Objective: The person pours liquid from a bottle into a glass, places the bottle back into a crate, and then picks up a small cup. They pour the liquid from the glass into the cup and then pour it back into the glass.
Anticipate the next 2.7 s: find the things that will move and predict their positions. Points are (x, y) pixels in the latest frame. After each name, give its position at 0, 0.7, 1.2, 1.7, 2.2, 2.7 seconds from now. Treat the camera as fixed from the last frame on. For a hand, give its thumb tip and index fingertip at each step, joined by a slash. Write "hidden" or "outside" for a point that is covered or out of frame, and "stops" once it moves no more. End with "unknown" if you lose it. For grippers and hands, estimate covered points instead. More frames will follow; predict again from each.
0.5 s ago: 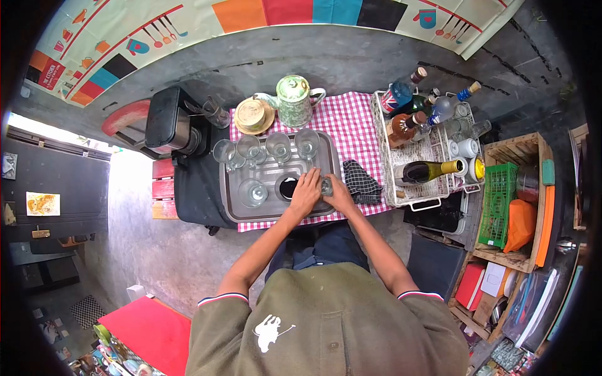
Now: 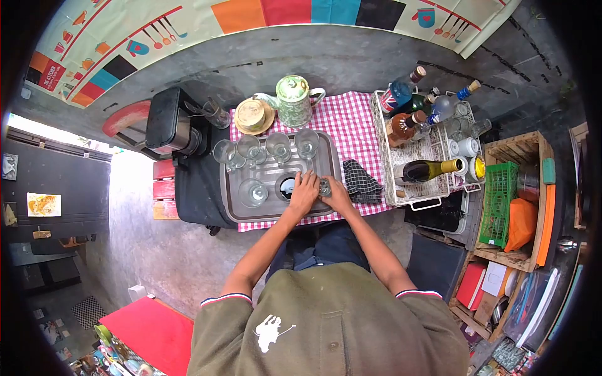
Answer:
left hand: (313, 190)/(316, 177) (308, 229)/(308, 220) (302, 240)/(296, 238) (347, 235)/(338, 237) (420, 188)/(415, 172) (438, 178)/(433, 160)
right hand: (321, 198)/(324, 176) (338, 223)/(339, 215) (362, 239)/(364, 238) (379, 233)/(378, 232) (429, 191)/(430, 189) (416, 177)/(425, 157)

